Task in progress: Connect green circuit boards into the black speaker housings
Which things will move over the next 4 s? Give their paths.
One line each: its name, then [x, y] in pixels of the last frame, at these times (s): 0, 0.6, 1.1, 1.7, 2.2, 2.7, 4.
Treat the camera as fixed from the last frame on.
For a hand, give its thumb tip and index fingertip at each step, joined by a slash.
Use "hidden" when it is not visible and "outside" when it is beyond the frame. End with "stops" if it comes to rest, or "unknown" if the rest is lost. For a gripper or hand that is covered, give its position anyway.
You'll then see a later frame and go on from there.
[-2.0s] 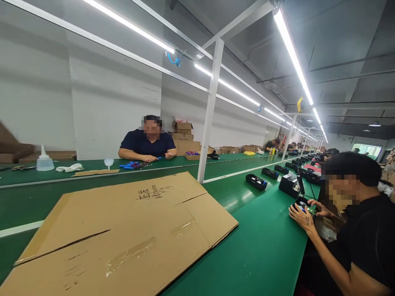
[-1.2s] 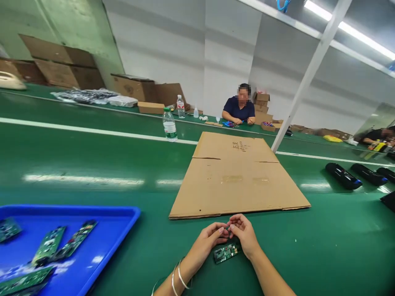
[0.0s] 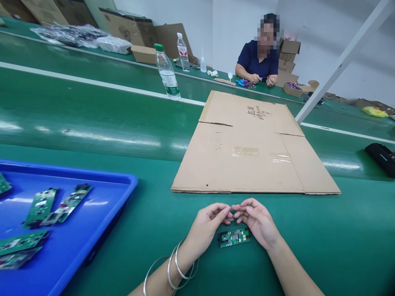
left hand: [231, 209]/[233, 211] [230, 211]/[233, 213] [227, 213]/[230, 215] [225, 204]/[223, 200] [229, 209]/[225, 205] [229, 210]/[227, 207] [229, 210]/[230, 211]
right hand: [246, 208]/[244, 207] [244, 210]/[239, 209] [237, 219]/[233, 205] [241, 210]/[240, 198] [244, 211]/[240, 201] [243, 210]/[239, 204] [244, 210]/[240, 205]

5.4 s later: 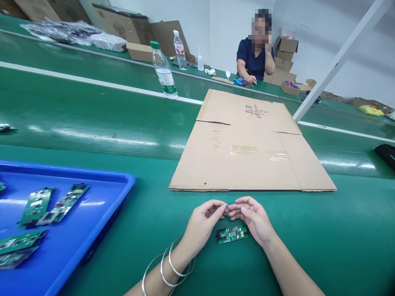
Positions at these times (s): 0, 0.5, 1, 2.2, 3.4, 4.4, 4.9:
left hand: [228, 207]/[228, 208] [234, 217]/[235, 215] [235, 222]/[240, 225] [236, 227]/[237, 233] stops
right hand: [241, 208]/[237, 203] [234, 216]/[236, 214] [234, 221]/[240, 232] [232, 225]/[239, 236] stops

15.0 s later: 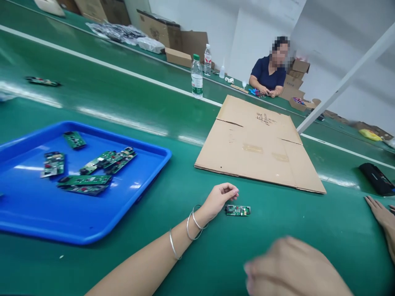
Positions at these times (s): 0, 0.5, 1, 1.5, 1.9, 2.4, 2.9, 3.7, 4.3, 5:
left hand: [239, 190]/[237, 193] [241, 190]/[232, 196] [240, 190]/[230, 198] [239, 192]/[229, 200] [236, 191]/[228, 200] [237, 192]/[227, 200] [236, 192]/[229, 200] [236, 195]/[232, 204] [236, 195]/[232, 203] [233, 197]/[230, 207]
right hand: [276, 293]/[258, 274] [235, 193]/[232, 193] [233, 196]/[232, 197] [232, 198]/[231, 198] [232, 197]/[229, 197] [232, 195]/[229, 197] [232, 195]/[229, 199] [235, 199]/[235, 199] [235, 198]/[235, 201] [232, 200]/[230, 200]

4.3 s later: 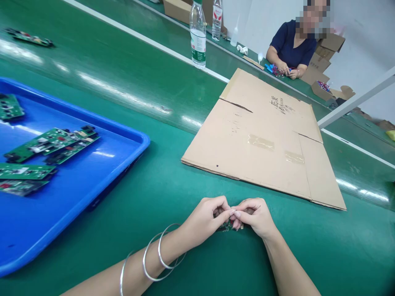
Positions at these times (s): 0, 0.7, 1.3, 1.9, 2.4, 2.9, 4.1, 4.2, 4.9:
green circuit board: [230, 225] [230, 225] [230, 228] [233, 228] [232, 228] [238, 225] stops
left hand: [235, 210]/[228, 221] [230, 211]/[225, 225] [229, 210]/[225, 223] [230, 206]/[227, 213] [225, 206]/[219, 214] [224, 197]/[233, 198] [231, 203]/[234, 199] stops
right hand: [232, 215]/[232, 216] [228, 218]/[227, 215] [228, 210]/[222, 213] [231, 211]/[229, 208] [230, 209]/[226, 209] [219, 217]/[220, 197] [193, 238]/[196, 210] [194, 236]/[196, 208] [204, 234]/[204, 206]

